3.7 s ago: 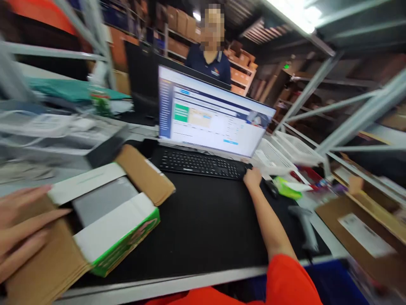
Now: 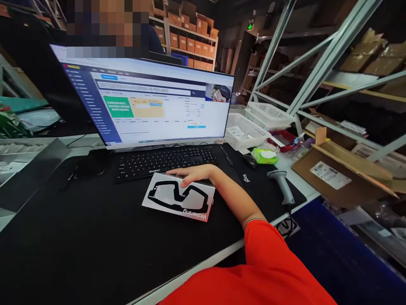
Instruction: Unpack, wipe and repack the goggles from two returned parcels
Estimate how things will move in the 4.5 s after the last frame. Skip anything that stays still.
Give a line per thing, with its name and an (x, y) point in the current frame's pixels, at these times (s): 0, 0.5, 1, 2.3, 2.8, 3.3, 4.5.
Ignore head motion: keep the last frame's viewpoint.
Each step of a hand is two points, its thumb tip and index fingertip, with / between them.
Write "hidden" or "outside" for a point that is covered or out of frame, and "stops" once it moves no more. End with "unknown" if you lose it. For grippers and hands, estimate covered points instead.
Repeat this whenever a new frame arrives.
printed goggles box sleeve: (179, 197) (159, 210) (154, 221) hidden hidden (37, 243) outside
silver inner box tray: hidden hidden hidden (195, 184) (186, 188) (183, 186) (172, 230)
right hand: (180, 187)/(165, 175) (166, 211)/(129, 206) (195, 184)/(191, 174) (208, 178)/(211, 182) (210, 180)/(211, 183) (208, 196)/(202, 162) (213, 251)/(201, 237)

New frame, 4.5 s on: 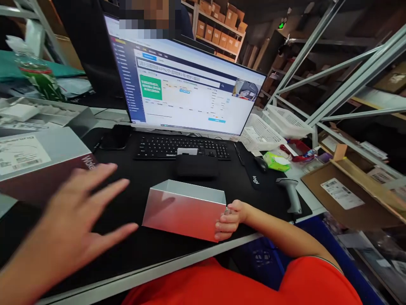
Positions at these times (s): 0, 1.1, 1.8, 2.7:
silver inner box tray: (185, 212) (189, 205) (190, 203) (179, 205)
small flat translucent packet: (187, 152) (185, 146) (185, 197) (185, 207)
right hand: (217, 241)/(208, 225) (190, 145)/(191, 147) (190, 198)/(196, 196) (210, 178)/(204, 173)

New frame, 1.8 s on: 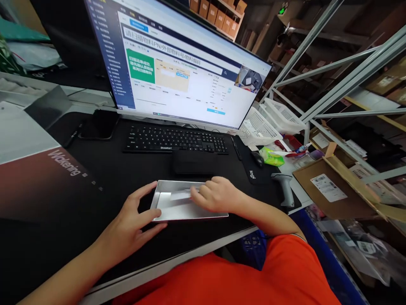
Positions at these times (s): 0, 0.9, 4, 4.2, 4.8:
silver inner box tray: (189, 201) (180, 203) (191, 166) stops
black zippered goggles case: (195, 164) (195, 164) (160, 190) (157, 183) (172, 190)
small flat translucent packet: (184, 195) (185, 205) hidden hidden hidden
left hand: (160, 218)/(160, 216) (149, 225)/(146, 229) unknown
right hand: (190, 196)/(195, 194) (208, 173)/(202, 167) (180, 214)/(189, 213) (193, 192)/(190, 192) (188, 171)/(178, 176)

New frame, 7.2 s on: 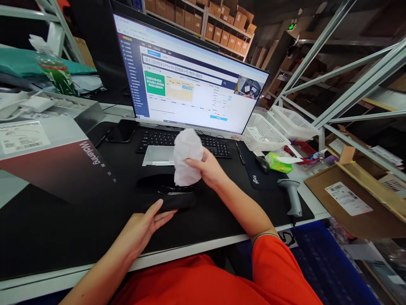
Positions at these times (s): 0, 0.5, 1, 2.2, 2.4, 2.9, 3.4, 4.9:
white translucent pouch: (187, 158) (204, 154) (186, 167) (193, 168) (192, 164) (195, 151) hidden (171, 185)
clear goggles with grey arms: hidden hidden hidden hidden hidden hidden (245, 118) (180, 153)
left hand: (165, 199)/(168, 204) (180, 193)/(165, 146) (189, 173)/(187, 151) (177, 179)/(182, 160) (182, 183)/(184, 157) (158, 141)/(167, 143) unknown
right hand: (183, 162)/(186, 149) (192, 158)/(197, 153) (185, 171)/(187, 162) (199, 165)/(194, 165) (201, 159)/(198, 157) (206, 161)/(210, 154) (258, 124)/(257, 130) (201, 148)/(199, 151)

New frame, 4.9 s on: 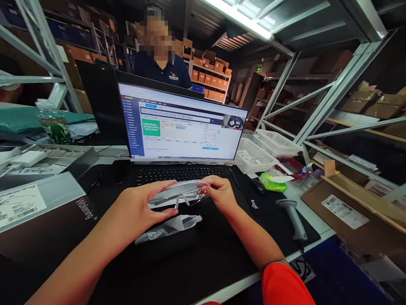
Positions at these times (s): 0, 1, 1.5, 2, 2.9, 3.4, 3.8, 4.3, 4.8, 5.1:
clear goggles with grey arms: (179, 195) (177, 204) hidden hidden (162, 177) (145, 173) (163, 183) (172, 190) (157, 170) (158, 179)
white tissue: (281, 179) (281, 179) (281, 179) (283, 167) (170, 196) (193, 182) (175, 199) (183, 184) (216, 157) (171, 181)
left hand: (179, 207)/(175, 182) (173, 209)/(174, 193) unknown
right hand: (199, 187)/(197, 189) (188, 217)/(183, 189) (210, 196)/(209, 172) (281, 165)/(284, 164) (176, 181)/(181, 177) (208, 168)/(215, 171) (177, 182)/(188, 188) (182, 189)/(187, 186) (224, 151)/(225, 151) (171, 194)/(163, 188)

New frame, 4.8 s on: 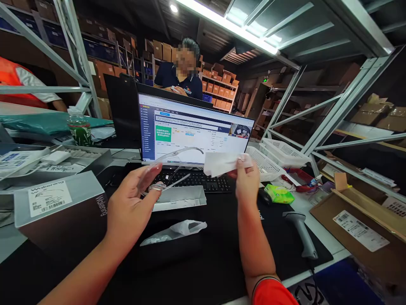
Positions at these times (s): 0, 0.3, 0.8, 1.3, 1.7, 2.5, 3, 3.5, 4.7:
clear goggles with grey arms: (168, 174) (170, 181) (175, 186) (180, 188) (176, 189) (190, 188) (187, 187) (187, 188) (174, 198)
white tissue: (223, 164) (180, 185) (185, 193) (187, 191) (183, 192) (200, 183) (196, 182) (197, 182) (200, 178)
left hand: (161, 186)/(156, 167) (165, 189)/(163, 170) (169, 195)/(169, 175) (175, 195)/(175, 173) (171, 195)/(168, 171) (180, 198)/(184, 174) (179, 197)/(176, 176) (178, 196)/(178, 176) (167, 194)/(173, 182)
right hand: (232, 158)/(232, 158) (183, 196)/(175, 190) (189, 193)/(193, 192) (173, 193)/(202, 202) (167, 196)/(194, 209) (202, 175)/(211, 188) (198, 174)/(209, 188) (201, 174)/(211, 188) (207, 171)/(209, 170)

